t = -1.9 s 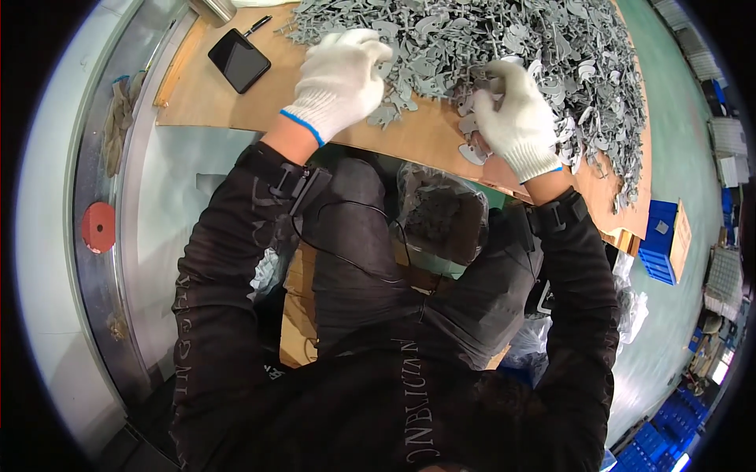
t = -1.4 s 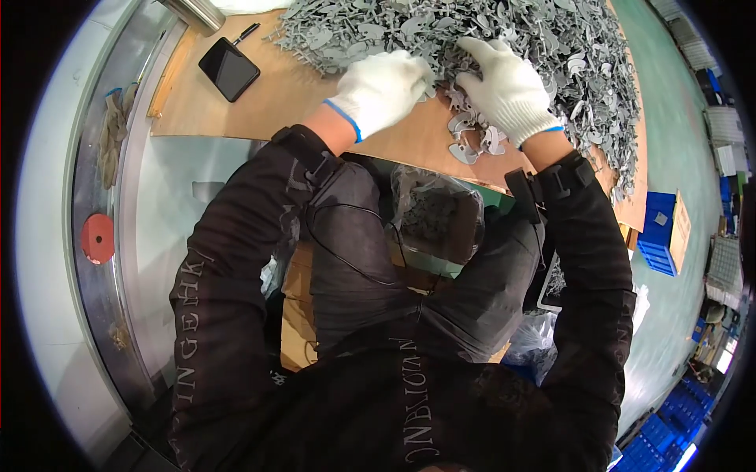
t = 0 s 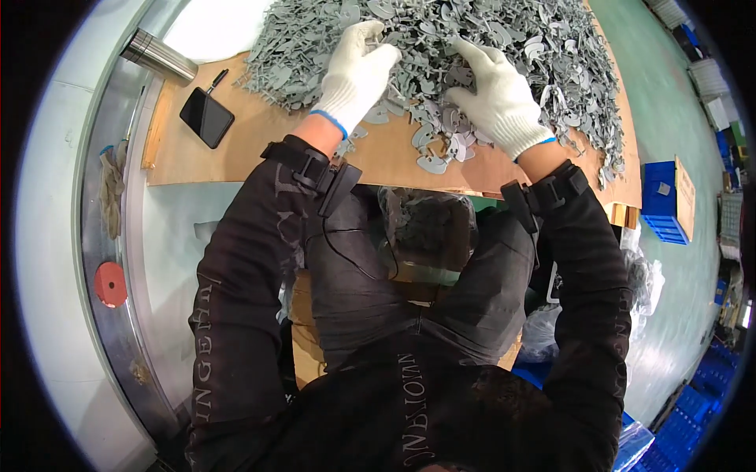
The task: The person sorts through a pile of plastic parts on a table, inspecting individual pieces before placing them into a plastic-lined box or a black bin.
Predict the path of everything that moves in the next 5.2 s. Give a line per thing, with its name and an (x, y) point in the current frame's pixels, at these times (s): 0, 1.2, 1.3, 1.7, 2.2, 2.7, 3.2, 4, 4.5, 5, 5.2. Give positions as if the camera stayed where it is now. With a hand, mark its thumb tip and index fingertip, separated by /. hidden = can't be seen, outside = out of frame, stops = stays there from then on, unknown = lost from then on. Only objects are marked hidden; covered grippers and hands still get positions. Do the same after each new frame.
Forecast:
bunch of gray plastic sprues: hidden (403, 45) (402, 40) (472, 77) (536, 123) (559, 135) (619, 251) hidden hidden hidden hidden
bunch of gray plastic sprues: hidden (514, 79) (519, 91) (557, 104) (568, 121) (607, 171) (627, 274) hidden hidden hidden hidden
left hand: (390, 44)/(379, 28) (406, 26)/(402, 36) (394, 20)/(389, 32) (467, 52)/(472, 61) (555, 109)/(546, 116) (564, 117)/(560, 127) (640, 238)/(628, 246) (576, 248)/(581, 244) (409, 150)/(417, 136) (415, 133)/(420, 122) (428, 97)/(433, 82)
right hand: (456, 86)/(457, 41) (533, 78)/(529, 67) (539, 90)/(536, 78) (563, 116)/(560, 99) (562, 128)/(583, 105) (618, 166)/(627, 153) (637, 280)/(642, 267) (596, 253)/(602, 244) (567, 143)/(569, 127) (556, 108)/(568, 108) (561, 109)/(570, 105)

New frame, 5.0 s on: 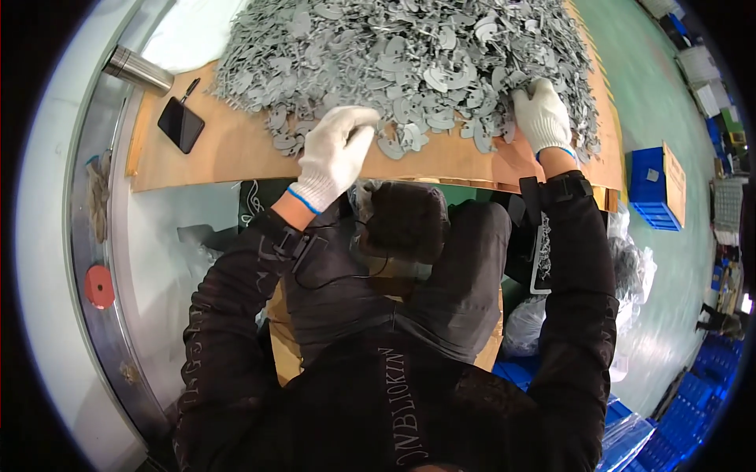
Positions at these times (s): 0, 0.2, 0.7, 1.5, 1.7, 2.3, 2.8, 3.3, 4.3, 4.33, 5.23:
bunch of gray plastic sprues: hidden hidden hidden (414, 12) (435, 34) (439, 20) (457, 46) (471, 53) hidden hidden hidden
bunch of gray plastic sprues: hidden hidden (551, 96) (539, 88) (508, 74) (509, 90) (500, 88) (507, 94) hidden hidden hidden
left hand: (369, 126)/(372, 115) (379, 90)/(383, 75) (427, 47)/(434, 26) (398, 7)/(412, 3) (424, 28)/(433, 22) (428, 14)/(442, 7) (462, 40)/(458, 34) (472, 49)/(479, 45) (553, 228)/(547, 221) (553, 236)/(546, 228) (324, 149)/(330, 130)
right hand: (521, 91)/(535, 92) (526, 92)/(538, 89) (550, 100)/(555, 95) (538, 91)/(530, 85) (510, 82)/(500, 75) (508, 96)/(497, 90) (498, 95)/(490, 88) (508, 99)/(498, 85) (577, 227)/(568, 215) (571, 228)/(564, 218) (594, 265)/(601, 262)

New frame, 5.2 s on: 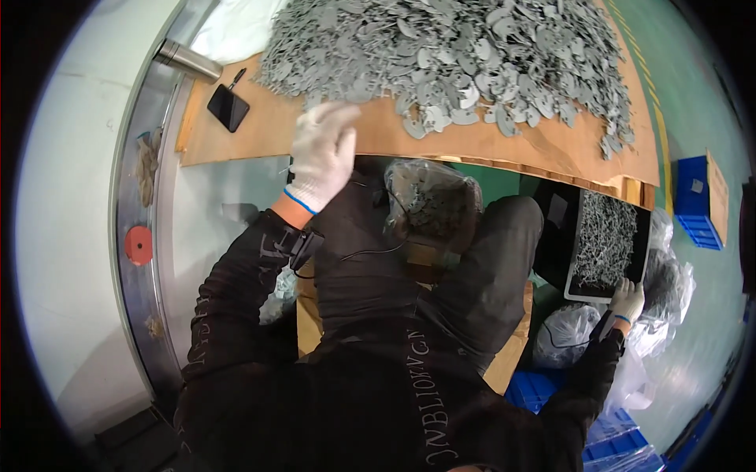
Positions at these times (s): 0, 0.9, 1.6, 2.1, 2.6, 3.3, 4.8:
bunch of gray plastic sprues: hidden hidden hidden (470, 7) (460, 30) (483, 26) (486, 116)
left hand: (354, 129)/(359, 111) (393, 77)/(394, 55) (371, 35)/(376, 31) (357, 41)/(368, 36) (412, 36)/(415, 42) (441, 24)/(424, 37) (334, 43)/(349, 49)
right hand: (632, 274)/(640, 272) (430, 40)/(428, 14) outside outside (481, 15)/(468, 6) (491, 14)/(492, 14) (497, 125)/(496, 120)

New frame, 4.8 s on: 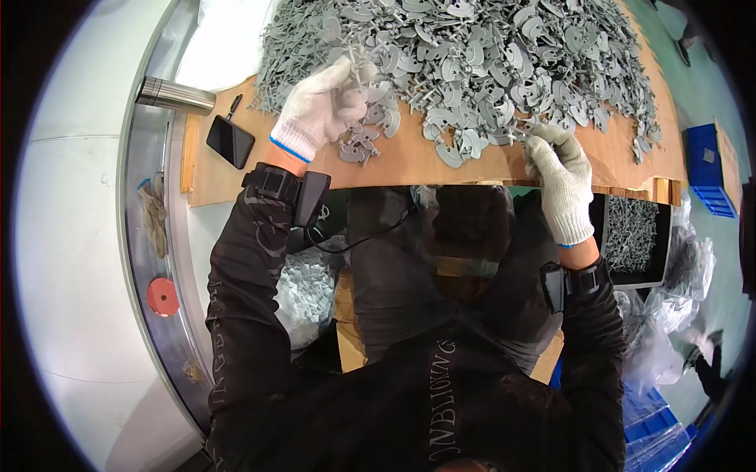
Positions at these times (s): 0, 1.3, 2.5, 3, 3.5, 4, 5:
bunch of gray plastic sprues: (522, 130) (556, 119) hidden hidden hidden hidden hidden
bunch of gray plastic sprues: (358, 71) (483, 11) hidden hidden hidden hidden hidden
left hand: (341, 59)/(359, 64) (491, 2)/outside (683, 220)/(673, 219) (499, 226)/(503, 228) (376, 248)/(387, 212) (336, 247)/(331, 238) (277, 234)/(279, 232)
right hand: (535, 139)/(533, 133) (583, 122)/(572, 112) (695, 269)/(685, 252) (651, 272)/(651, 268) (702, 235)/(703, 224) (720, 236)/(723, 223) (713, 220)/(714, 212)

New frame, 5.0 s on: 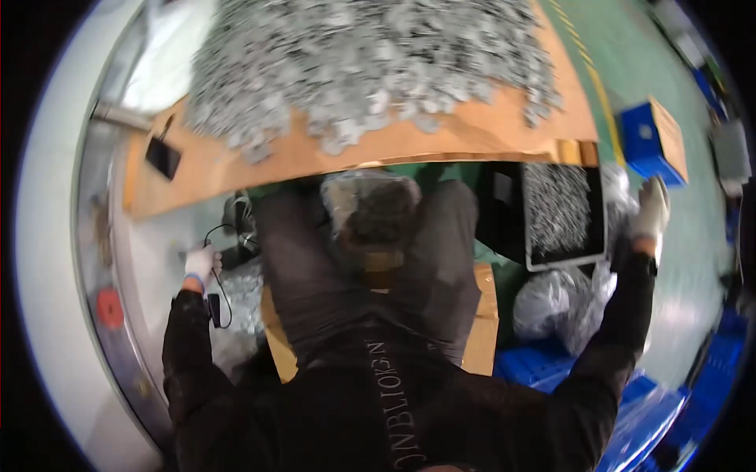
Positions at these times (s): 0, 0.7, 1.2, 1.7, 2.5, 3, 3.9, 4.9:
left hand: (214, 244)/(216, 243) (291, 161)/(271, 131) (339, 149)/(333, 107) (340, 138)/(331, 110) (308, 143)/(313, 116) (320, 136)/(330, 111) (309, 137)/(310, 118) (317, 146)/(324, 127)
right hand: (651, 181)/(652, 174) (394, 145)/(403, 119) (367, 138)/(372, 107) (397, 122)/(392, 99) (339, 149)/(349, 109) (348, 147)/(359, 112) (380, 122)/(377, 106) (402, 151)/(395, 129)

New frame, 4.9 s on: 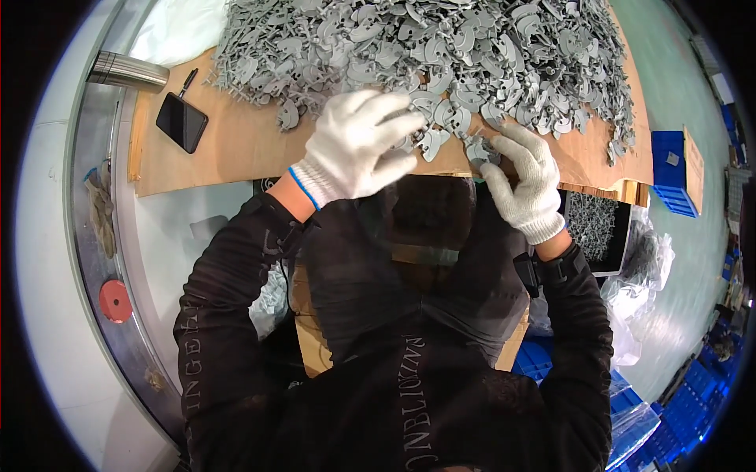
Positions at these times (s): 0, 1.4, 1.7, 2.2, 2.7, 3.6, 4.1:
curved gray plastic plate: (478, 152) (477, 151) (471, 150) (461, 158) (455, 158) hidden hidden
bunch of curved gray plastic plates: hidden (398, 138) (398, 138) (398, 138) (398, 138) (401, 151) (429, 206)
left hand: (401, 138)/(417, 119) (344, 97)/(363, 79) (348, 96)/(367, 81) (367, 110)/(392, 100) (357, 104)/(381, 87) (388, 121)/(400, 106) (431, 175)/(442, 160)
right hand: (495, 164)/(497, 140) (504, 151)/(498, 132) (495, 150)/(490, 136) (477, 139)/(476, 116) (464, 136)/(465, 113) (432, 153)/(439, 120) (452, 211)/(450, 189)

